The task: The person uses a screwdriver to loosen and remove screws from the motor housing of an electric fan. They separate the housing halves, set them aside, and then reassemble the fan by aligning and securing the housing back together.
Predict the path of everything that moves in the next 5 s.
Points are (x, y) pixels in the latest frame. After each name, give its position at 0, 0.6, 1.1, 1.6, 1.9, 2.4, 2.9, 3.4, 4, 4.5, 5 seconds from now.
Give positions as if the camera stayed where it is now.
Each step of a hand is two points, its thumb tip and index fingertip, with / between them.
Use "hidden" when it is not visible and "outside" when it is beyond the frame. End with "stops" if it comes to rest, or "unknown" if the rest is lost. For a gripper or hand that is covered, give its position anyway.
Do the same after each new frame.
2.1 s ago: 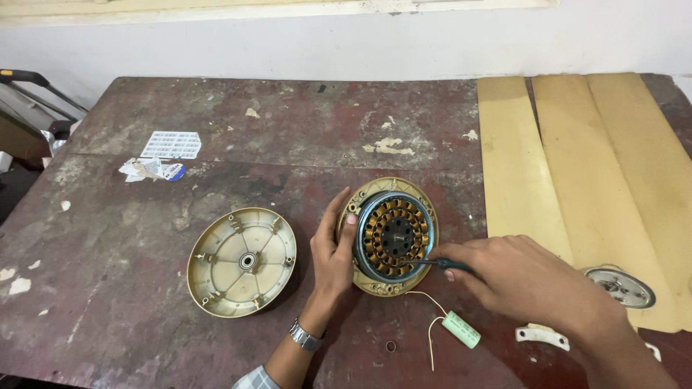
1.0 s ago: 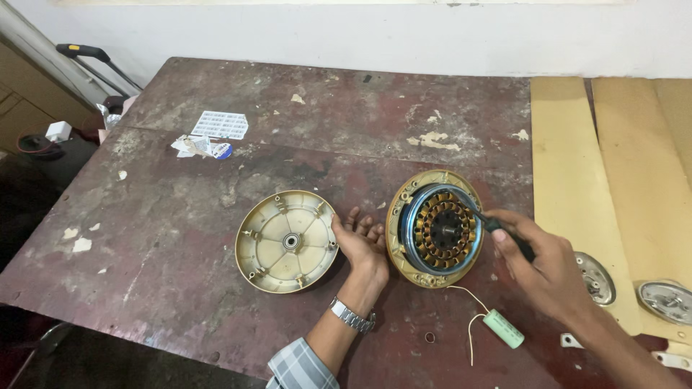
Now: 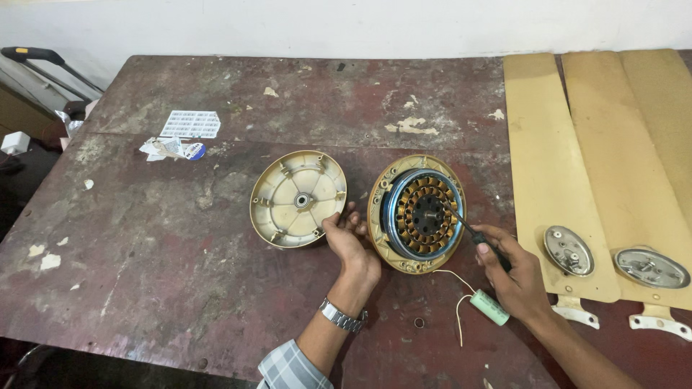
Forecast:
round maroon and gold fan housing cover: (299, 199) (311, 133) (331, 137) (313, 149) (300, 170) (301, 198) (297, 199) (297, 199) (294, 198) (316, 177) (335, 177)
fan motor housing half with copper coils: (416, 214) (416, 214) (416, 214) (416, 214) (416, 214) (416, 214) (435, 204) (447, 185) (426, 136) stops
screwdriver with dark green handle: (480, 239) (527, 205) (409, 123) (491, 192) (479, 226) (485, 223) (513, 210) (518, 206) (519, 199) (519, 195) (504, 191)
left hand: (333, 213)/(353, 205) (336, 198)/(360, 213) (332, 204)/(351, 220) (321, 199)/(345, 204) (315, 206)/(341, 209) (331, 220)/(364, 207) (375, 177)/(381, 176) (386, 168)/(387, 167) (321, 217)/(334, 210) (335, 215)/(355, 207) (340, 214)/(364, 212)
right hand: (481, 249)/(477, 229) (505, 217)/(497, 193) (409, 117)/(392, 127) (469, 198)/(465, 187) (468, 234)/(478, 213) (472, 229)/(465, 215) (497, 207)/(487, 195) (503, 203)/(497, 192) (504, 195)/(493, 190) (496, 195)/(498, 186) (478, 193)/(488, 186)

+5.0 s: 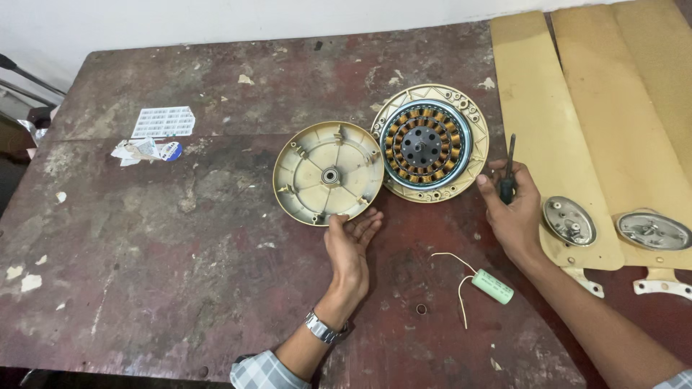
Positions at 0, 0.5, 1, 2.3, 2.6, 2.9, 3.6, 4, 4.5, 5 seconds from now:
round maroon and gold fan housing cover: (329, 174) (416, 186) (423, 186) (355, 214) (357, 216) (365, 221) (375, 223) (379, 226) (395, 233) (401, 248)
screwdriver with dark green handle: (508, 175) (494, 225) hidden (386, 231) (395, 229) (395, 232) (432, 239) (445, 243) (451, 237) hidden
left hand: (337, 213)/(362, 208) (379, 240)/(398, 243) (382, 224)/(386, 205) (326, 237)/(329, 223) (327, 240)/(320, 226) (335, 245)/(322, 223) (337, 269)/(330, 222) (339, 273)/(335, 226) (355, 275)/(350, 228) (317, 265)/(325, 225)
right hand: (481, 180)/(490, 171) (495, 205)/(481, 181) (482, 220)/(489, 180) (389, 245)/(392, 224) (397, 240)/(402, 221) (396, 243)/(402, 223) (446, 229)/(438, 252) (463, 235)/(454, 255) (470, 232)/(461, 249) (467, 200)/(420, 187)

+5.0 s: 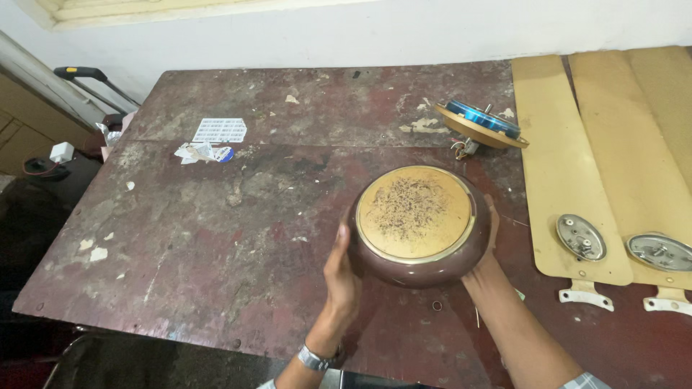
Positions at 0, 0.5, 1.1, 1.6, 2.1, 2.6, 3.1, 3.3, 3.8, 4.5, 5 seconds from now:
round maroon and gold fan housing cover: (418, 225) (423, 188) (409, 191) (413, 205) (389, 208) (391, 202) (410, 200) (413, 199) (423, 197) (497, 158) (523, 98)
left hand: (349, 228)/(354, 205) (395, 277)/(384, 238) (378, 269)/(409, 277) (353, 256)/(379, 250) (344, 233)/(363, 220) (340, 230)/(359, 214) (365, 226)/(383, 212) (368, 225)/(386, 210) (370, 214)/(390, 206) (522, 313)/(480, 262) (435, 225)/(440, 238)
right hand: (478, 194)/(437, 181) (474, 168)/(439, 151) (453, 169)/(425, 153) (433, 186)/(408, 175) (415, 182)/(394, 177) (404, 213)/(398, 198) (416, 207)/(398, 201) (421, 205)/(402, 199) (430, 209)/(401, 195) (488, 178)/(471, 167) (507, 108)/(501, 133)

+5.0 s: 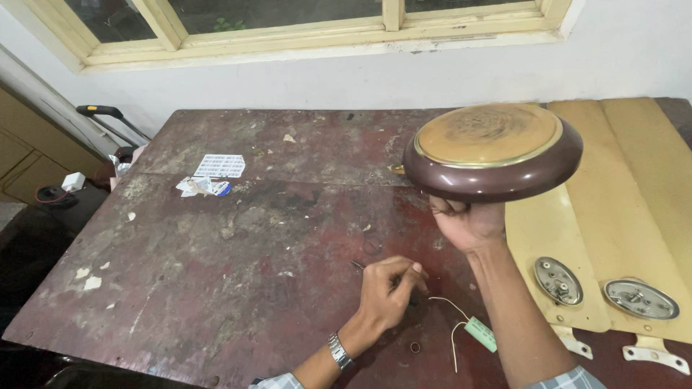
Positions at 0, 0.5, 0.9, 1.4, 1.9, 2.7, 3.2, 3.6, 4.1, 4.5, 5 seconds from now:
round maroon and gold fan housing cover: (492, 152) (487, 152) (489, 155) (488, 155) (489, 155) (477, 163) (434, 177) (393, 196) (385, 211) (392, 197) (422, 181)
left hand: (416, 266)/(421, 279) (417, 262)/(421, 278) (419, 262)/(422, 278) (420, 265)/(422, 280) (420, 264)/(423, 280) (406, 247)/(406, 229) (366, 241)/(331, 190) (358, 211)/(325, 185) (344, 174)/(352, 164) (347, 176)/(343, 163) (380, 220)/(375, 196)
right hand: (479, 160)/(474, 182) (474, 159)/(467, 176) (472, 162)/(470, 178) (475, 162)/(462, 157) (473, 168)/(464, 162) (462, 177)/(448, 168) (442, 185)/(413, 175) (389, 211)/(367, 204) (391, 213)/(371, 205) (399, 209)/(380, 203) (420, 183)/(403, 181)

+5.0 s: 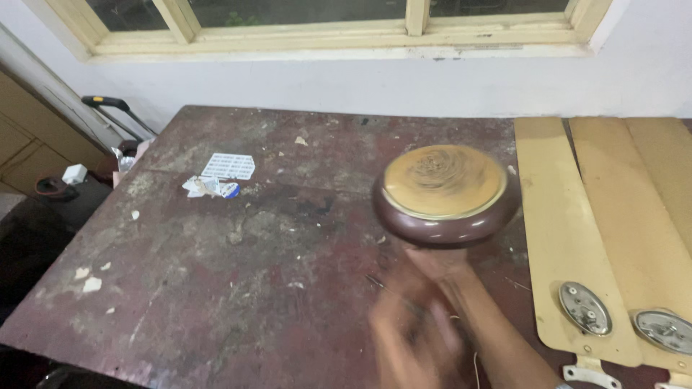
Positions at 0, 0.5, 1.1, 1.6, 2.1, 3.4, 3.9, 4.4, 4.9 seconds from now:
round maroon and gold fan housing cover: (447, 196) (547, 155) (574, 161) (553, 163) (551, 161) (553, 158) (598, 158) (594, 161) (586, 160)
screwdriver with dark green handle: (377, 282) (377, 282) (377, 282) (377, 282) (377, 282) (377, 282) (377, 282) (377, 282) (416, 299)
left hand: (412, 241)/(404, 213) (445, 286)/(442, 295) (437, 280)/(439, 289) (440, 280)/(441, 291) (439, 280)/(440, 291) (442, 290)/(441, 294) (439, 288)/(438, 294) (444, 298)/(440, 296) (409, 259)/(411, 250)
right hand: (444, 198)/(426, 194) (521, 162)/(515, 189) (544, 162)/(539, 195) (516, 169)/(517, 180) (517, 170)/(508, 165) (514, 173)/(504, 166) (565, 165)/(555, 186) (554, 164)/(554, 182) (546, 163)/(538, 159)

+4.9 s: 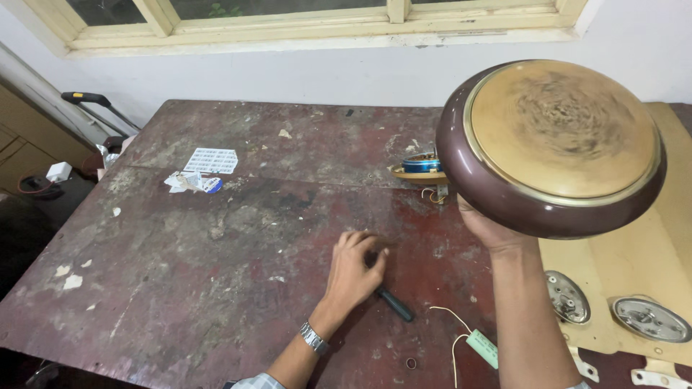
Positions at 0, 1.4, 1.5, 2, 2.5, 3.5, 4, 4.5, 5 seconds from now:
round maroon and gold fan housing cover: (551, 148) (480, 161) (472, 164) (413, 169) (401, 181) (490, 159) (492, 165) (486, 168) (492, 163)
screwdriver with dark green handle: (385, 294) (379, 312) (381, 300) stops
left hand: (385, 253)/(387, 244) (403, 279)/(391, 263) (390, 251)/(382, 232) (349, 199)/(321, 166) (320, 174)/(308, 146) (381, 251)/(385, 259) (386, 251)/(383, 258) stops
right hand: (513, 152)/(506, 148) (475, 176)/(451, 165) (470, 178)/(446, 168) (422, 188)/(395, 183) (427, 189)/(401, 181) (460, 169)/(445, 162) (463, 179)/(450, 173) (459, 179)/(447, 175) (463, 177)/(454, 174)

